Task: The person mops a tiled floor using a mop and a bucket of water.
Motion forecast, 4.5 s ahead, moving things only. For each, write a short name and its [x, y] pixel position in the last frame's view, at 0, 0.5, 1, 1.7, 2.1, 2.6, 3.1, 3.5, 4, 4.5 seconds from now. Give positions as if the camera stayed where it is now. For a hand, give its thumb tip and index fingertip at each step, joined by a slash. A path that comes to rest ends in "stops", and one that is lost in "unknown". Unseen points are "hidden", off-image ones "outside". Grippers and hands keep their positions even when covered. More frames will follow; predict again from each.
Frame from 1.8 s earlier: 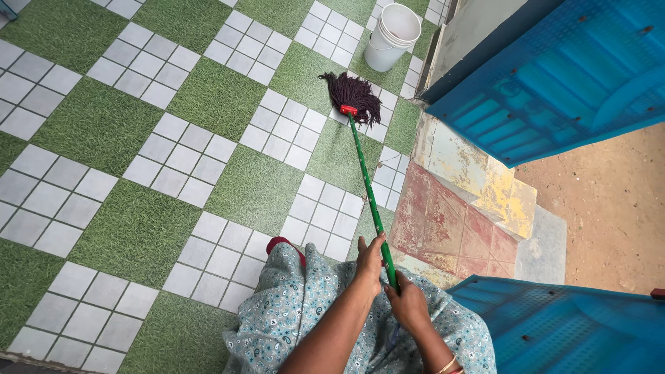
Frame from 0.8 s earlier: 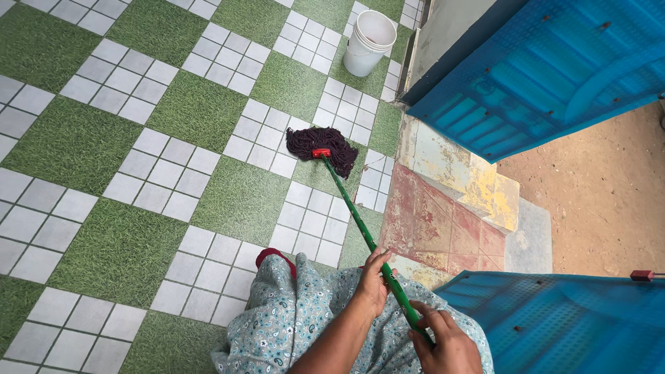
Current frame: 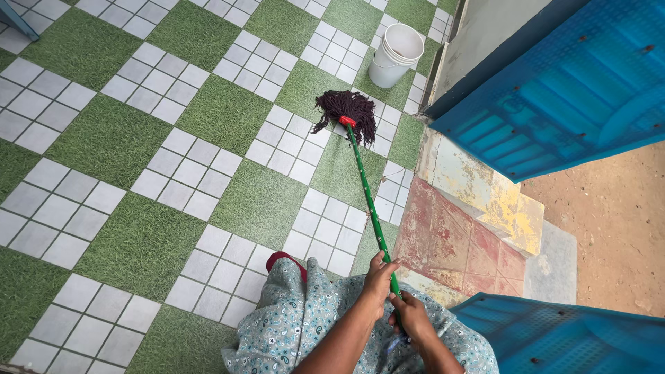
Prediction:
green-handled string mop: [368, 188] [365, 217] [373, 179] [373, 149] [392, 146] [379, 175] [391, 157] [389, 139] [396, 148] [412, 184]
left hand: [397, 263]/[384, 253] [390, 263]/[364, 249] [374, 234]/[357, 206] [357, 197]/[337, 182] [410, 274]/[411, 234] [356, 282]/[361, 262] [371, 245]/[376, 243] [379, 232]/[387, 227] [380, 232]/[386, 224] [375, 265]/[371, 248]
right hand: [391, 293]/[391, 292] [378, 345]/[371, 329] [389, 288]/[380, 259] [348, 233]/[358, 221] [395, 229]/[379, 213] [354, 272]/[348, 236] [346, 203]/[347, 197] [345, 205]/[348, 186] [342, 211]/[350, 199] [340, 214]/[352, 211]

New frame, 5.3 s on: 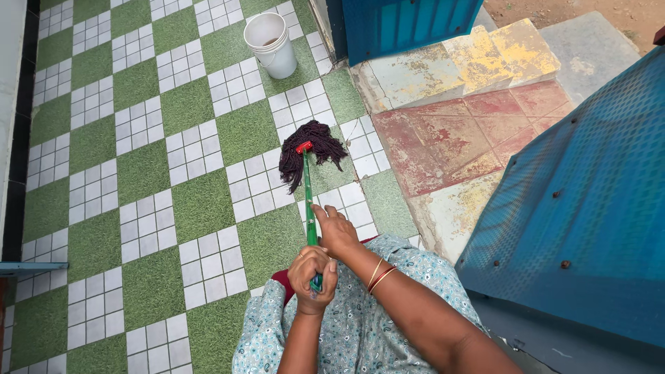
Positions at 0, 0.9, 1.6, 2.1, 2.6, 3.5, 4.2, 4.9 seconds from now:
green-handled string mop: [309, 194] [313, 215] [303, 229] [274, 248] [273, 252] [364, 218] [274, 262] [295, 222]
left hand: [334, 258]/[321, 273] [334, 313]/[340, 310] outside/[341, 372] [378, 367]/[366, 368] [368, 365]/[363, 364] [262, 337]/[262, 327] [376, 373]/[363, 356] [377, 370]/[367, 357]
right hand: [319, 240]/[312, 204] [317, 260]/[303, 232] [295, 258]/[299, 242] [275, 288]/[277, 268] [280, 288]/[283, 270] [349, 240]/[350, 232] [276, 292]/[281, 278] [295, 246]/[294, 238]

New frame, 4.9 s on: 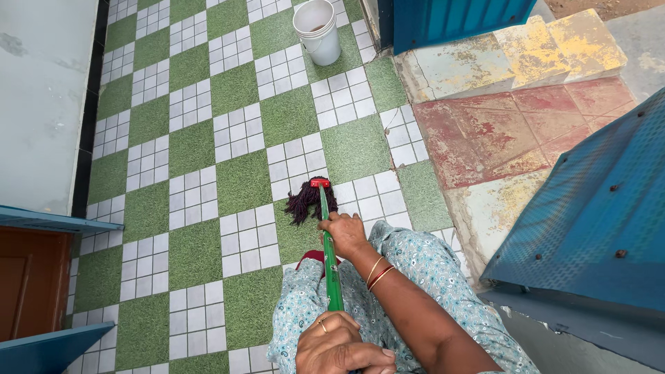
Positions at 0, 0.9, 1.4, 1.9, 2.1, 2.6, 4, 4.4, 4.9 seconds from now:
green-handled string mop: [325, 215] [344, 203] [296, 250] [295, 238] [310, 225] [340, 194] [291, 243] [280, 249] [263, 236]
left hand: [395, 368]/[386, 353] outside outside outside outside outside outside outside [279, 313]/[272, 313]
right hand: [323, 240]/[322, 232] [323, 235]/[330, 226] [304, 295]/[307, 279] [300, 283]/[305, 267] [311, 265]/[316, 254] [317, 224]/[311, 222] [284, 277]/[295, 255] [285, 284]/[291, 259] [285, 260]/[268, 238]

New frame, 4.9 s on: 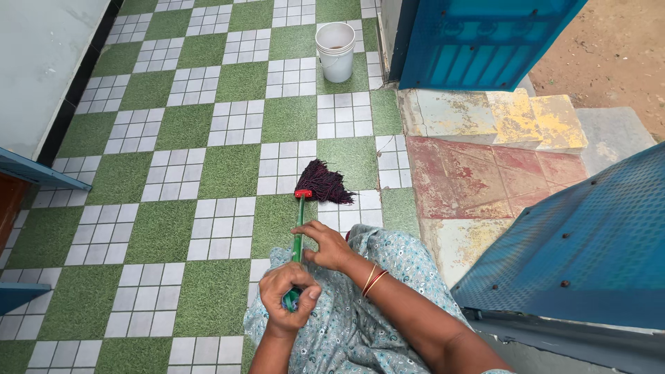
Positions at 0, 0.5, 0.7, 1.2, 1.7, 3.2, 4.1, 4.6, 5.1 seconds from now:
green-handled string mop: [299, 223] [302, 190] [297, 181] [276, 192] [274, 204] [288, 222] [305, 200] [301, 160] [316, 191]
left hand: [321, 286]/[310, 287] [309, 167]/[302, 175] [305, 155]/[297, 164] [296, 139]/[287, 149] [289, 130]/[277, 140] [328, 260]/[316, 259] [371, 249]/[351, 244] [357, 197]/[342, 188] [384, 282]/[371, 255]
right hand: [305, 255]/[293, 231] [283, 179]/[283, 182] [285, 172]/[281, 180] [310, 156]/[300, 156] [310, 152]/[302, 149] [284, 248]/[288, 246] [314, 230]/[321, 229] [321, 190]/[316, 188] [347, 249]/[339, 245]

